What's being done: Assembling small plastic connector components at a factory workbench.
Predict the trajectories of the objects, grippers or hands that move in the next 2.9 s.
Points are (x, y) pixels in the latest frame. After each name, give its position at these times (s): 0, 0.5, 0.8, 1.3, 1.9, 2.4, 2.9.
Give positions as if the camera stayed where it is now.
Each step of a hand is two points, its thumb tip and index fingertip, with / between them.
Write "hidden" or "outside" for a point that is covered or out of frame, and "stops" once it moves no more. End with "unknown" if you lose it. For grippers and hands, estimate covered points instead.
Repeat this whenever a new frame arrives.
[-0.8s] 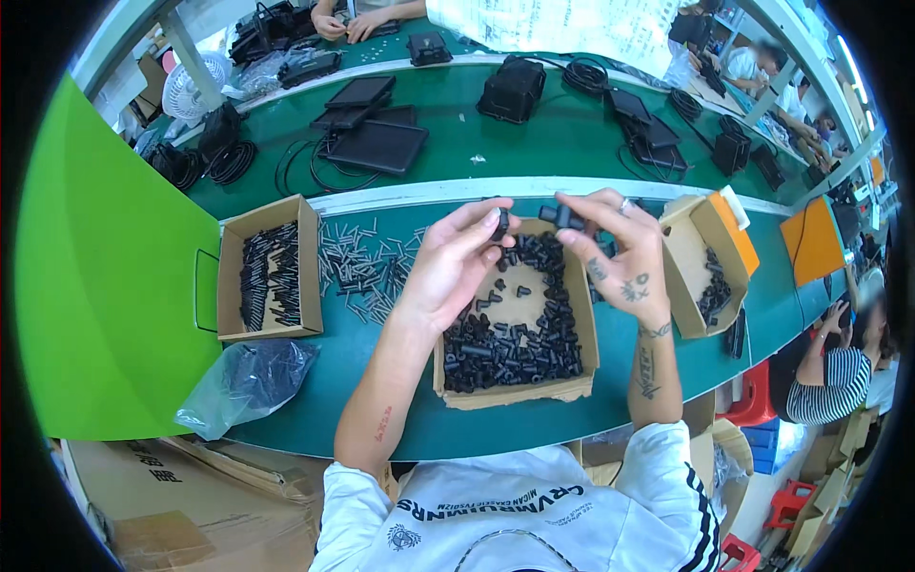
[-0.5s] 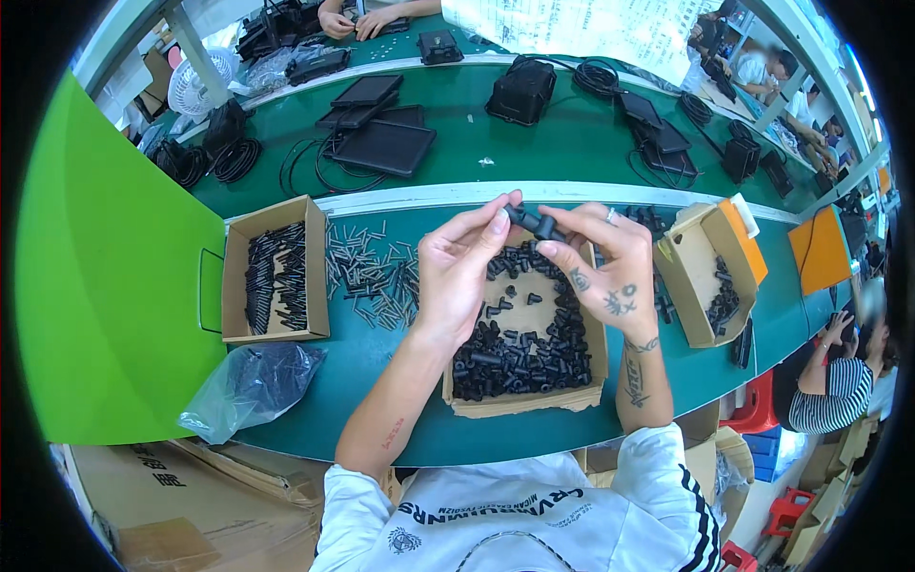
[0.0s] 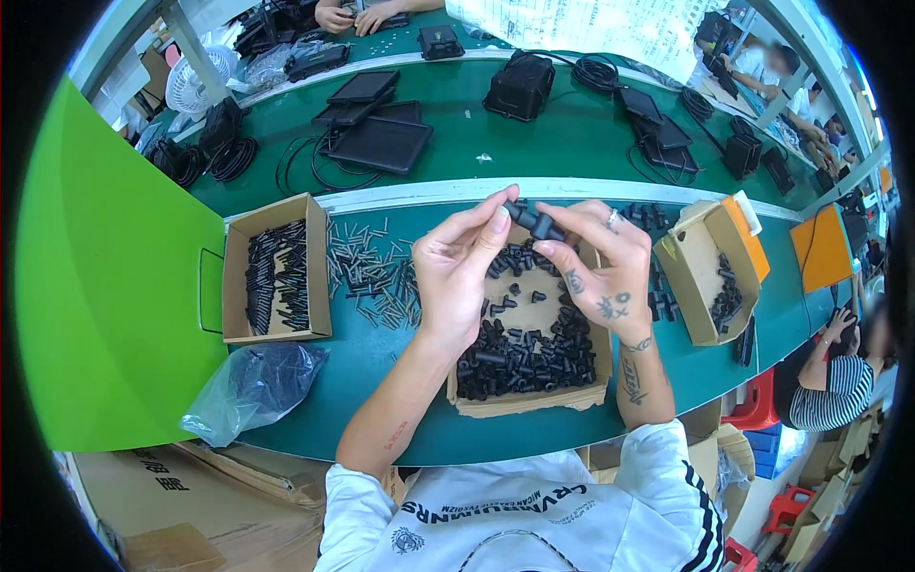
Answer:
black plastic T-shaped connector: (539, 225) (547, 216) (541, 221) (541, 220) (524, 200) (527, 208) (550, 229)
small black plastic insert: hidden hidden hidden hidden hidden (550, 242) (578, 229)
left hand: (504, 219)/(505, 194) (502, 219)/(511, 193) (507, 225)/(507, 199) (520, 239)/(517, 213) (497, 219)/(498, 202) (492, 223)/(499, 194) (520, 244)/(526, 224)
right hand: (538, 249)/(540, 203) (544, 233)/(548, 195) (543, 235)/(544, 195) (549, 234)/(540, 201) (513, 261)/(521, 234) (545, 254)/(553, 227) (580, 241)/(574, 205)

